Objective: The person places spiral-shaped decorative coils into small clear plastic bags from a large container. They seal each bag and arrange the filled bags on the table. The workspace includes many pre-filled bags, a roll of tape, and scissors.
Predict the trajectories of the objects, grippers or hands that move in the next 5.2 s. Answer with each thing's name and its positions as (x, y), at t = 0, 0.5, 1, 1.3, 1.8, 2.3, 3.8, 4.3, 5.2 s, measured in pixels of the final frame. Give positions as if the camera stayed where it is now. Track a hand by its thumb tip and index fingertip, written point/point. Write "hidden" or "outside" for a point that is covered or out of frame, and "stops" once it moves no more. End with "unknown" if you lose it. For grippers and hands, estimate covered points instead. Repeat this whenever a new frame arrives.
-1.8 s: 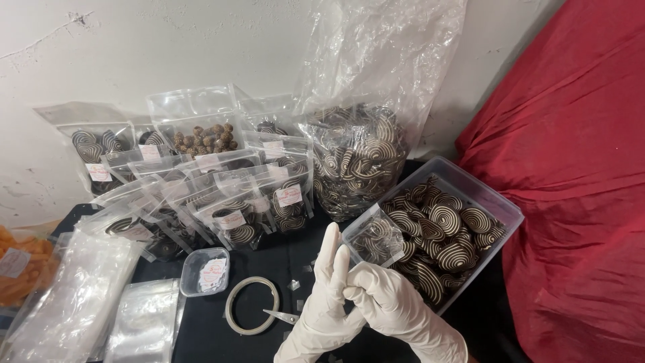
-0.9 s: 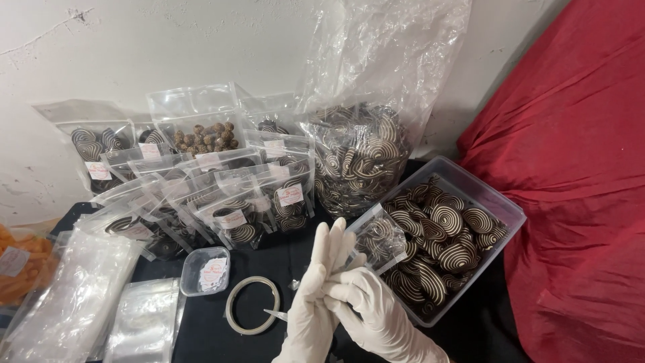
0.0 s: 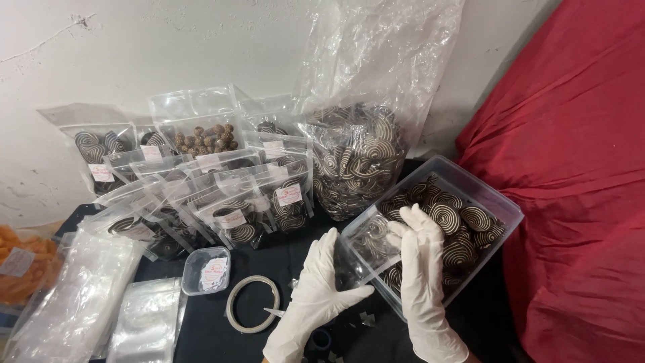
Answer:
small clear zip bag: (365, 249) (291, 245) (332, 254) (355, 283) (354, 221) (339, 225) (337, 280) (342, 285) (325, 262)
brown and white spiral coil: hidden hidden hidden hidden hidden hidden (363, 264) (349, 293) (332, 308)
left hand: (368, 291)/(330, 229) (320, 256)/(314, 249) (377, 292)/(346, 246) (367, 304)/(356, 246) (371, 233)/(360, 194) (363, 242)/(342, 181) (356, 312)/(374, 240) (356, 321)/(385, 248) (328, 298)/(347, 191)
right hand: (411, 237)/(418, 209) (327, 305)/(339, 242) (371, 280)/(365, 255) (363, 296)/(356, 269) (378, 216)/(374, 211) (399, 220)/(390, 201) (373, 262)/(347, 251) (377, 292)/(348, 285) (439, 233)/(441, 196)

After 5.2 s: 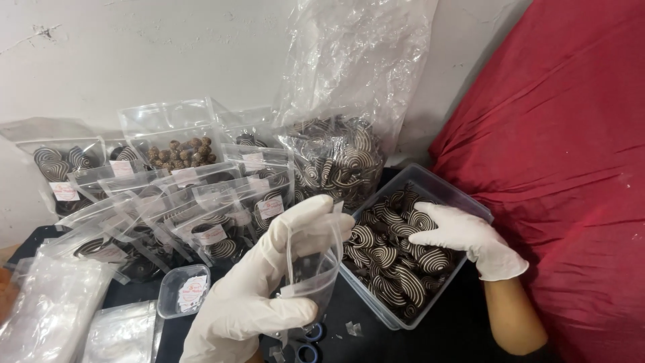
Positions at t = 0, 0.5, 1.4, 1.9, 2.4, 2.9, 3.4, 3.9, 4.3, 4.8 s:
small clear zip bag: (307, 272) (313, 287) (336, 298) (347, 260) (336, 237) (324, 257) (333, 245) (321, 283) (304, 272) (308, 273)
brown and white spiral coil: (316, 318) (306, 329) (315, 339) (332, 295) (304, 249) (300, 260) (307, 249) hidden hidden hidden
brown and white spiral coil: (423, 221) (408, 187) (362, 257) (352, 271) (332, 238) (334, 256) (341, 248) hidden hidden hidden
left hand: (312, 308)/(326, 202) (295, 251)/(350, 210) (332, 287)/(386, 234) (319, 257)/(353, 223) (284, 261)/(286, 248) (279, 273)/(280, 264) (322, 282)/(272, 257) (344, 292)/(312, 256) (334, 299)/(274, 256) (335, 300)/(280, 253)
right hand: (415, 238)/(415, 202) (416, 182)/(403, 169) (388, 248)/(370, 226) (384, 240)/(380, 240) (383, 233)/(373, 235) (377, 268)/(377, 277) (384, 250)/(360, 258) (355, 277)/(343, 269) (425, 212)/(427, 195) (393, 205)/(403, 199)

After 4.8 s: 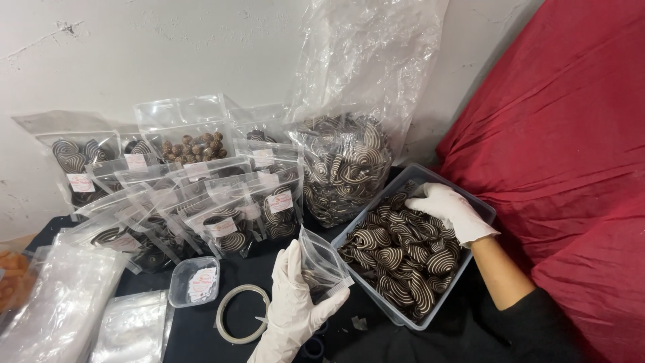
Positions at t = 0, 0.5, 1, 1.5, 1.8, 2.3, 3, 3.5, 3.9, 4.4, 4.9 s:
small clear zip bag: (321, 267) (323, 264) (325, 260) (334, 259) (339, 262) (337, 263) (335, 270) (333, 258) (336, 253) (335, 259) (334, 259)
brown and white spiral coil: hidden (393, 226) (360, 242) (349, 254) (345, 262) (339, 253) (336, 267) (328, 264) (334, 252) (331, 259) (331, 258)
left hand: (345, 295)/(293, 246) (343, 292)/(294, 245) (340, 279)/(299, 242) (301, 259)/(296, 237) (304, 260)/(310, 256) (303, 261)/(309, 256) (341, 285)/(325, 261) (335, 275)/(319, 262) (304, 259)/(308, 251) (299, 257)/(311, 260) (305, 256)/(310, 254)
right hand: (404, 203)/(414, 198) (396, 230)/(383, 219) (371, 232)/(365, 221) (357, 242)/(359, 244) (357, 250)/(355, 246) (354, 250)/(354, 255) (348, 261)/(344, 253) (359, 243)/(341, 249) (361, 245)/(346, 240) (379, 252)/(342, 249) (367, 252)/(340, 243)

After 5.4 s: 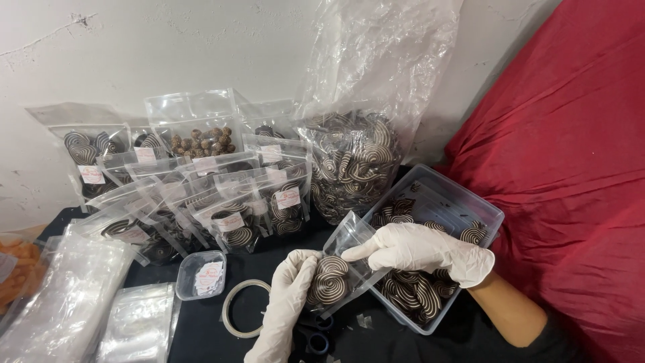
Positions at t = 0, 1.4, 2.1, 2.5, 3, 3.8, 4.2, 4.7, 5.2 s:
small clear zip bag: (342, 267) (312, 263) (320, 266) (317, 264) (323, 263) (332, 257) (333, 257) (334, 256) (330, 251)
brown and white spiral coil: hidden (402, 226) (332, 246) (318, 262) hidden hidden (339, 249) (342, 249) (321, 241)
left hand: (314, 257)/(320, 254) (341, 281)/(281, 232) (341, 278)/(292, 241) (340, 276)/(292, 241) (344, 284)/(296, 239) (333, 273)/(320, 240) (333, 273)/(314, 234) (330, 268)/(323, 242) (319, 260)/(324, 239)
right hand: (379, 262)/(342, 260) (397, 231)/(394, 219) (333, 252)/(318, 227) (328, 250)/(313, 246) (334, 258)/(320, 248) (347, 245)/(344, 245) (346, 247)/(331, 238) (352, 238)/(340, 227) (345, 244)/(335, 233)

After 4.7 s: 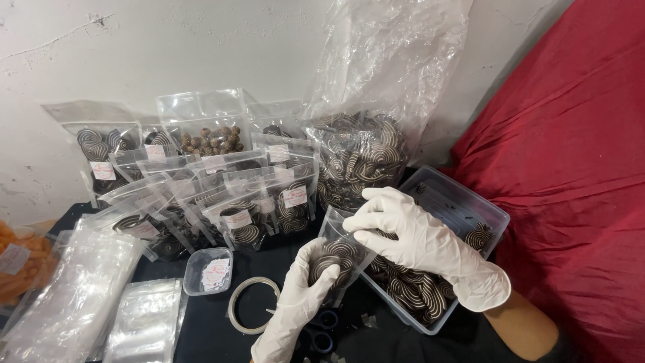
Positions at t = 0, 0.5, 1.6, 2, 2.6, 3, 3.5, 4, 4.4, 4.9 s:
small clear zip bag: (339, 255) (334, 250) (327, 251) (320, 263) (322, 260) (321, 260) (328, 253) (327, 259) (320, 266) (340, 255)
brown and white spiral coil: (346, 249) (326, 240) (324, 244) hidden hidden hidden (323, 246) (321, 253) hidden hidden
left hand: (335, 268)/(327, 242) (323, 259)/(329, 239) (298, 251)/(306, 237) (304, 255)/(309, 257) (293, 249)/(302, 247) (293, 252)/(301, 245) (301, 251)/(309, 244) (299, 253)/(312, 242) (300, 266)/(288, 235) (362, 286)/(307, 234)
right hand: (357, 237)/(345, 227) (350, 244)/(340, 232) (349, 246)/(340, 230) (334, 253)/(327, 245) (338, 248)/(333, 240) (342, 240)/(335, 234) (347, 238)/(336, 232) (339, 246)/(336, 241) (331, 258)/(324, 240) (350, 234)/(347, 243)

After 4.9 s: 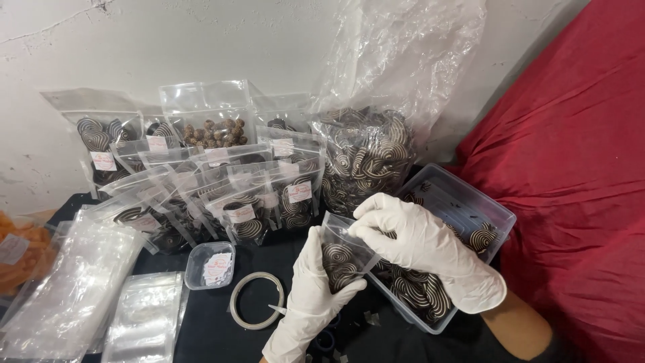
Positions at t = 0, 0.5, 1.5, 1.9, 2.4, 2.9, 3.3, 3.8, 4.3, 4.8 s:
small clear zip bag: (345, 253) (349, 256) (348, 240) (348, 239) (347, 241) (345, 239) (345, 242) (345, 251) (340, 255) (341, 270)
brown and white spiral coil: hidden hidden (340, 240) (343, 240) (344, 239) (342, 238) (340, 242) (337, 255) hidden hidden
left hand: (365, 284)/(311, 230) (361, 283)/(320, 228) (352, 276)/(316, 229) (352, 276)/(315, 229) (351, 276)/(313, 230) (351, 276)/(313, 228) (351, 277)/(313, 229) (360, 290)/(317, 235) (348, 282)/(312, 232) (358, 292)/(333, 239)
right hand: (356, 231)/(352, 240) (374, 261)/(366, 267) (359, 242)/(358, 238) (362, 237)/(358, 230) (364, 240)/(359, 237) (360, 239)/(355, 227) (362, 239)/(353, 229) (377, 255)/(339, 242) (360, 283)/(332, 242) (357, 271)/(352, 264)

